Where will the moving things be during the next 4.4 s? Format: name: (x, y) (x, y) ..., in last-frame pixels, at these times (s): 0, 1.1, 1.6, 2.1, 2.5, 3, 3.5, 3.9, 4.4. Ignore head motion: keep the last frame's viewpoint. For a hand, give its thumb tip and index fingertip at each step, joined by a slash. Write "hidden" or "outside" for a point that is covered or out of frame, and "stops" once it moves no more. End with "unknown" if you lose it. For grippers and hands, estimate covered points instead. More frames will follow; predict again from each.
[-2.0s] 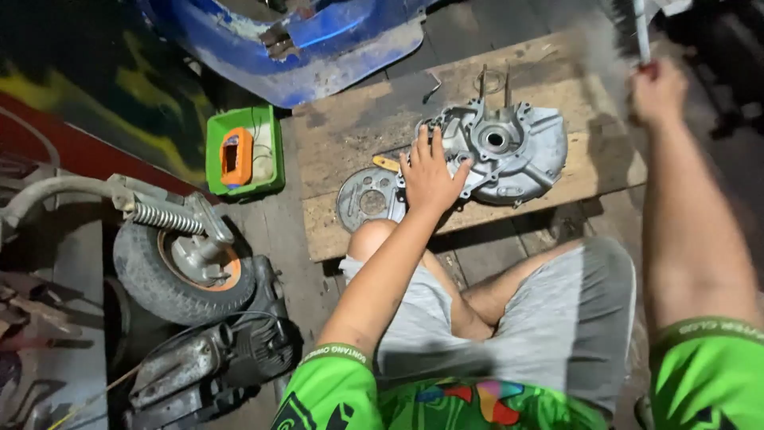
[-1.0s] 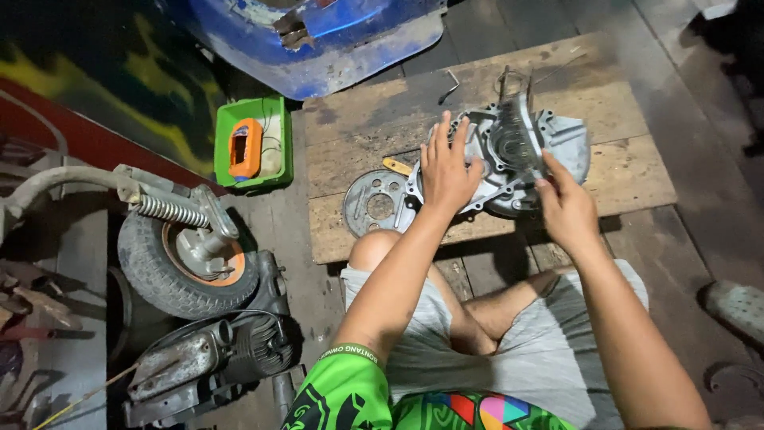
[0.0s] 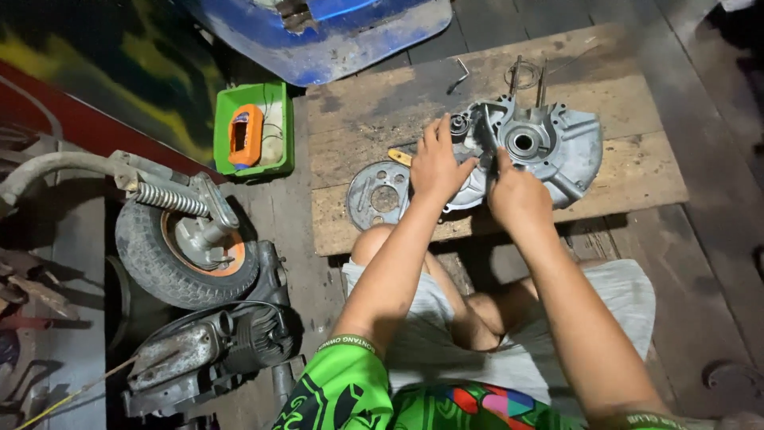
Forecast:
wire brush with red handle: (486, 141) (492, 149) (490, 146) (494, 145) (498, 144) (573, 147) (614, 170) (624, 141) (619, 127)
round metal plate with holes: (383, 197) (383, 197) (383, 197) (392, 199) (382, 184) (357, 129) (426, 154) (481, 160) (539, 162)
silver engine crankcase: (514, 156) (514, 156) (514, 156) (514, 156) (514, 156) (514, 156) (514, 156) (514, 156) (597, 124)
left hand: (473, 163)/(446, 117) (467, 166)/(449, 116) (419, 140)/(402, 121) (383, 197)/(360, 179) (368, 175)/(347, 153) (345, 138)/(320, 114) (409, 162)/(407, 165) (458, 160)/(437, 166) (512, 163)/(480, 164)
right hand: (500, 182)/(504, 154) (502, 192)/(508, 163) (507, 181)/(509, 156) (507, 188)/(511, 158) (513, 185)/(514, 156) (547, 194)/(571, 185) (556, 187)/(581, 189) (573, 178)/(606, 175) (591, 172)/(617, 155)

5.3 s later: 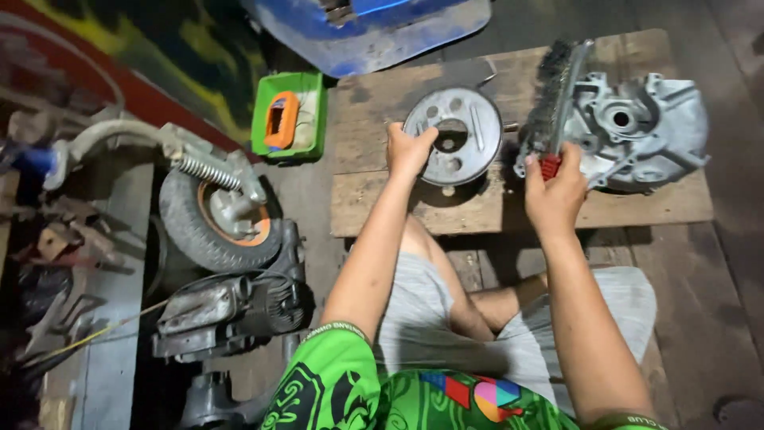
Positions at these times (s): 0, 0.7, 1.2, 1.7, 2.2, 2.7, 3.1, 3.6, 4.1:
wire brush with red handle: (557, 105) (477, 175) (460, 172) (454, 172) (454, 153) (456, 156) (462, 148) (542, 157) (505, 176)
round metal plate with holes: (452, 136) (468, 178) (475, 176) (480, 178) (476, 172) (475, 173) (477, 171) (438, 135) (447, 152)
left hand: (433, 131)/(406, 126) (448, 147)/(446, 154) (442, 151)/(444, 165) (446, 155)/(444, 165) (443, 157)/(442, 166) (446, 151)/(443, 165) (447, 150)/(446, 160) (395, 122)/(401, 121) (423, 128)/(422, 127)
right hand: (529, 161)/(553, 150) (491, 214)/(494, 187) (480, 217)/(472, 187) (472, 213)/(468, 179) (474, 183)/(468, 158) (478, 193)/(472, 162) (481, 171)/(476, 149) (540, 202)/(543, 190) (510, 215)/(521, 206)

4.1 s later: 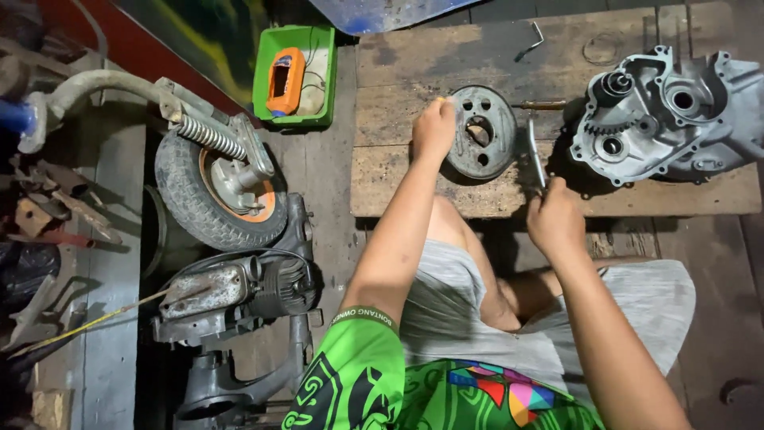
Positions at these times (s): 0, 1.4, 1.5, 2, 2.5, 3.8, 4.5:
wire brush with red handle: (535, 159) (517, 139) (515, 120) (511, 109) (512, 118) (513, 114) (522, 147)
left hand: (448, 103)/(445, 102) (468, 118)/(438, 110) (468, 118)/(438, 110) (470, 116)/(436, 110) (468, 123)/(437, 117) (463, 122)/(435, 115) (468, 128)/(438, 120)
right hand: (538, 200)/(550, 191) (538, 187)/(529, 151) (529, 162)/(525, 127) (529, 149)/(524, 119) (531, 160)/(525, 127) (533, 158)/(526, 125) (548, 191)/(538, 159)

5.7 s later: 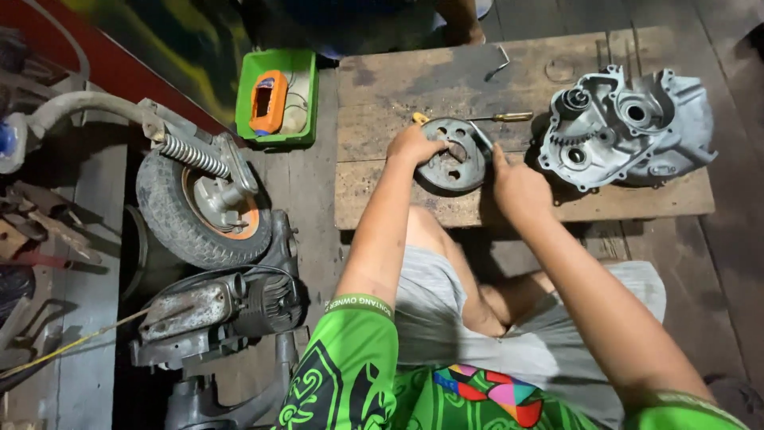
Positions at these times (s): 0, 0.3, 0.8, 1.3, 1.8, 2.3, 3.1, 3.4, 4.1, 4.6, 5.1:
wire brush with red handle: (485, 142) (483, 143) (496, 165) (492, 142) (492, 150) (491, 161) (498, 164) (486, 151) (497, 162) (493, 148) (489, 147)
left hand: (447, 148)/(425, 138) (449, 155)/(425, 137) (452, 146)/(411, 128) (450, 159)/(419, 141) (451, 154)/(423, 133) (450, 158)/(424, 138) (447, 160)/(429, 133) (444, 160)/(431, 131) (441, 153)/(419, 131) (443, 154)/(422, 132) (445, 154)/(426, 130)
right hand: (508, 175)/(498, 147) (509, 179)/(498, 151) (520, 202)/(510, 176) (513, 179)/(505, 152) (510, 187)/(503, 158) (512, 196)/(505, 167) (525, 201)/(513, 172) (507, 187)/(501, 159) (518, 202)/(512, 177) (514, 188)/(508, 160) (508, 185)/(504, 158)

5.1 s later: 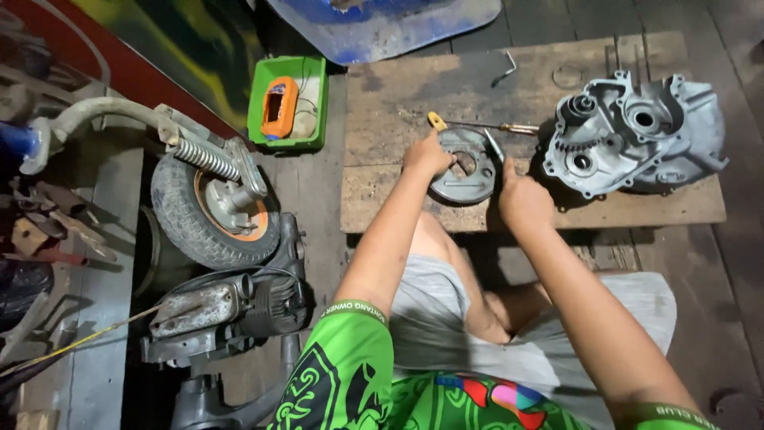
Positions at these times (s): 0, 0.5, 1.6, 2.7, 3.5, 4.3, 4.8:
wire brush with red handle: (495, 149) (500, 166) (495, 151) (498, 159) (506, 162) (500, 153) (500, 167)
right hand: (514, 187)/(510, 161) (519, 203)/(516, 179) (513, 187)/(507, 163) (516, 197)/(511, 172) (515, 204)/(523, 174) (512, 192)/(514, 165) (519, 207)/(512, 180)

